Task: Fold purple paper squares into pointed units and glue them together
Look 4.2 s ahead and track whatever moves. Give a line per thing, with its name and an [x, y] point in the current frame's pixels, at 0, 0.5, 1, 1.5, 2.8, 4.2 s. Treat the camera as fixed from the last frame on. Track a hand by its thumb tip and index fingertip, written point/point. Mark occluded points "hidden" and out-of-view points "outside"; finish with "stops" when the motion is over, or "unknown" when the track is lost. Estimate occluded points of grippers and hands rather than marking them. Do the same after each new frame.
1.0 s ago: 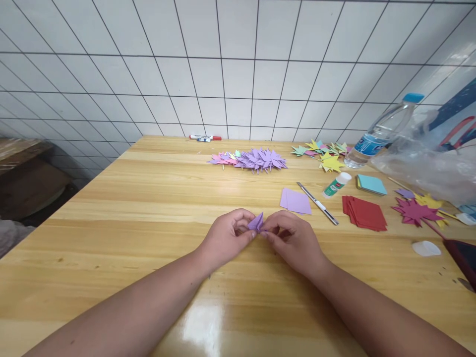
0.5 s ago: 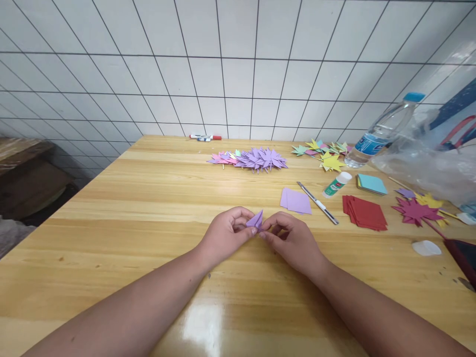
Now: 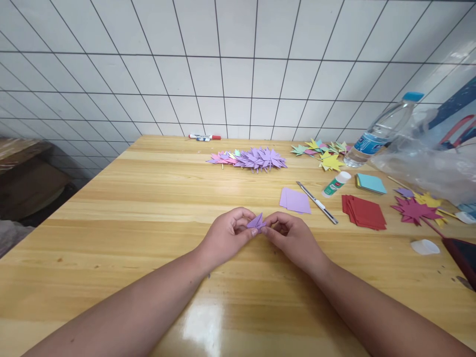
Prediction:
folded purple paper unit: [257, 223] [257, 223] [256, 224] [259, 226] [260, 233] [253, 227]
left hand: [262, 231]/[258, 222] [262, 231]/[258, 225] [261, 228]/[257, 224] [263, 233]/[259, 225] [258, 234]/[253, 240] [256, 217]/[260, 216]
right hand: [263, 228]/[264, 228] [264, 226]/[265, 228] [264, 227]/[269, 230] [262, 230]/[268, 238] [267, 232]/[263, 214] [280, 232]/[255, 223]

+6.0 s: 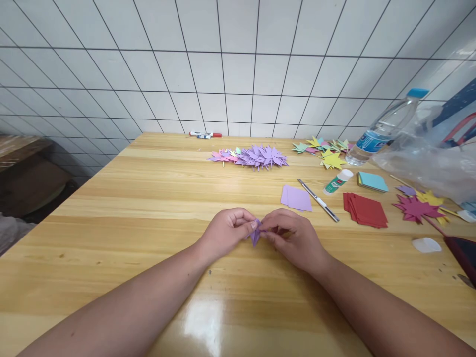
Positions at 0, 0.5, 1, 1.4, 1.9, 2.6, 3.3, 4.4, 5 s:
folded purple paper unit: [256, 232] [257, 229] [257, 232] [257, 233] [257, 224] [258, 227] [263, 223] [258, 222] [255, 219]
left hand: [263, 224]/[260, 228] [261, 223]/[260, 225] [260, 225]/[261, 227] [262, 226]/[261, 229] [266, 234]/[259, 236] [266, 234]/[262, 237] [257, 225]/[264, 223] [262, 228]/[263, 232] [259, 225]/[253, 232]
right hand: [266, 232]/[258, 232] [274, 225]/[263, 220] [261, 232]/[261, 235] [260, 233]/[263, 236] [261, 228]/[268, 232] [262, 223]/[270, 234] [269, 220]/[268, 228] [264, 225]/[269, 229] [271, 216]/[267, 216]

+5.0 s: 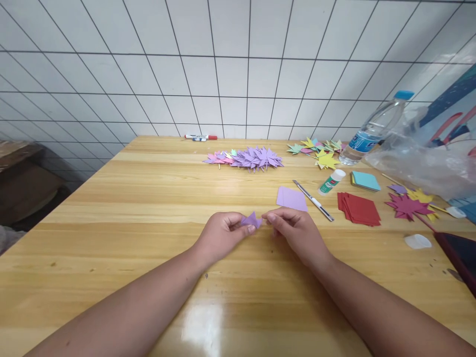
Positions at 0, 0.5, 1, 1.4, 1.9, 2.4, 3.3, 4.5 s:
left hand: [255, 227]/[250, 234] [257, 231]/[245, 239] [256, 232]/[249, 239] [257, 231]/[250, 240] [257, 230]/[252, 235] [259, 229]/[259, 227] [254, 232]/[253, 199] [256, 229]/[258, 233]
right hand: [266, 217]/[262, 218] [258, 229]/[264, 233] [262, 226]/[258, 224] [258, 228]/[262, 234] [259, 229]/[262, 232] [261, 225]/[262, 228] [263, 230]/[259, 228] [261, 224]/[262, 231]

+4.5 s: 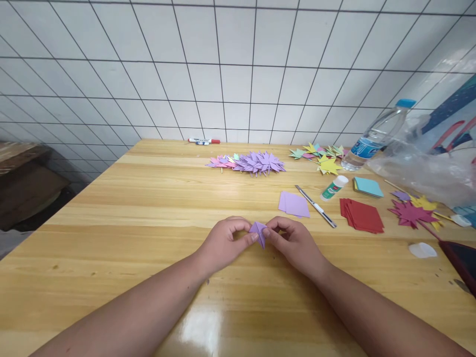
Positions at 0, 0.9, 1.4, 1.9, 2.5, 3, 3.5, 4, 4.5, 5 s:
folded purple paper unit: [259, 232] [203, 185] [202, 193] [205, 192] [219, 191] [227, 197] [237, 201] stops
purple paper square: [297, 205] [291, 204] [291, 202] [291, 202] [289, 206] [283, 211] [270, 221] [256, 223] [258, 231] [263, 234]
left hand: [259, 234]/[260, 239] [210, 195]/[207, 192] [229, 206]/[226, 191] [234, 215]/[223, 190] [234, 214]/[224, 185] [234, 216]/[219, 186] [240, 214]/[265, 245] [258, 235]/[257, 237] [268, 247]/[267, 234] [263, 237]/[262, 251]
right hand: [263, 230]/[264, 236] [289, 211]/[286, 198] [295, 209]/[292, 212] [294, 211]/[293, 215] [296, 204]/[293, 203] [291, 209]/[287, 208] [282, 225]/[274, 226] [267, 241]/[259, 236] [268, 236]/[267, 236] [265, 237]/[262, 220]

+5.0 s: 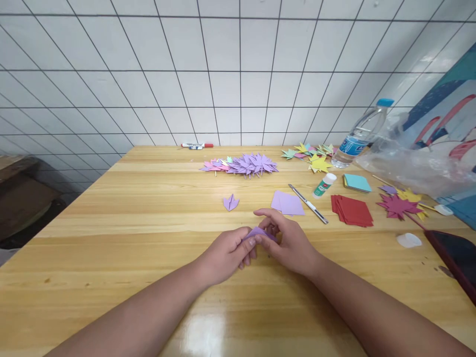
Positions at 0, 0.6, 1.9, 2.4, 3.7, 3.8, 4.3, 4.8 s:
purple paper square: [257, 234] [255, 235] [259, 232] [257, 230] [258, 223] [259, 222] [264, 214] [258, 223]
left hand: [257, 237]/[258, 251] [258, 238]/[258, 251] [251, 234]/[249, 247] [249, 231]/[246, 246] [252, 231]/[249, 245] [252, 231]/[252, 245] [240, 214]/[246, 217] [249, 225]/[252, 225]
right hand: [260, 236]/[256, 220] [262, 230]/[260, 237] [257, 239]/[257, 240] [261, 235]/[266, 237] [264, 227]/[273, 235] [265, 227]/[273, 234] [270, 218]/[278, 226] [262, 228]/[264, 233]

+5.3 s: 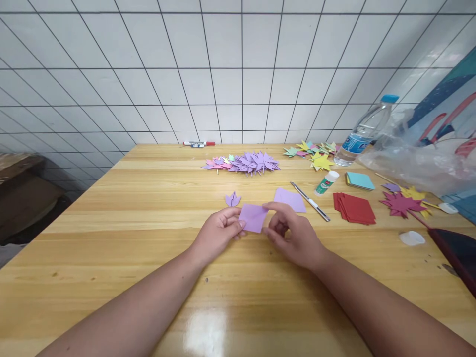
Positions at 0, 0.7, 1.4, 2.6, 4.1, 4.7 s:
left hand: [249, 221]/[250, 213] [256, 233]/[259, 224] [255, 232]/[253, 242] [255, 226]/[254, 240] [249, 228]/[248, 236] [252, 232]/[247, 240]
right hand: [269, 231]/[263, 208] [261, 226]/[263, 229] [262, 224]/[264, 228] [262, 221]/[266, 227] [263, 222]/[257, 227] [259, 228]/[258, 232]

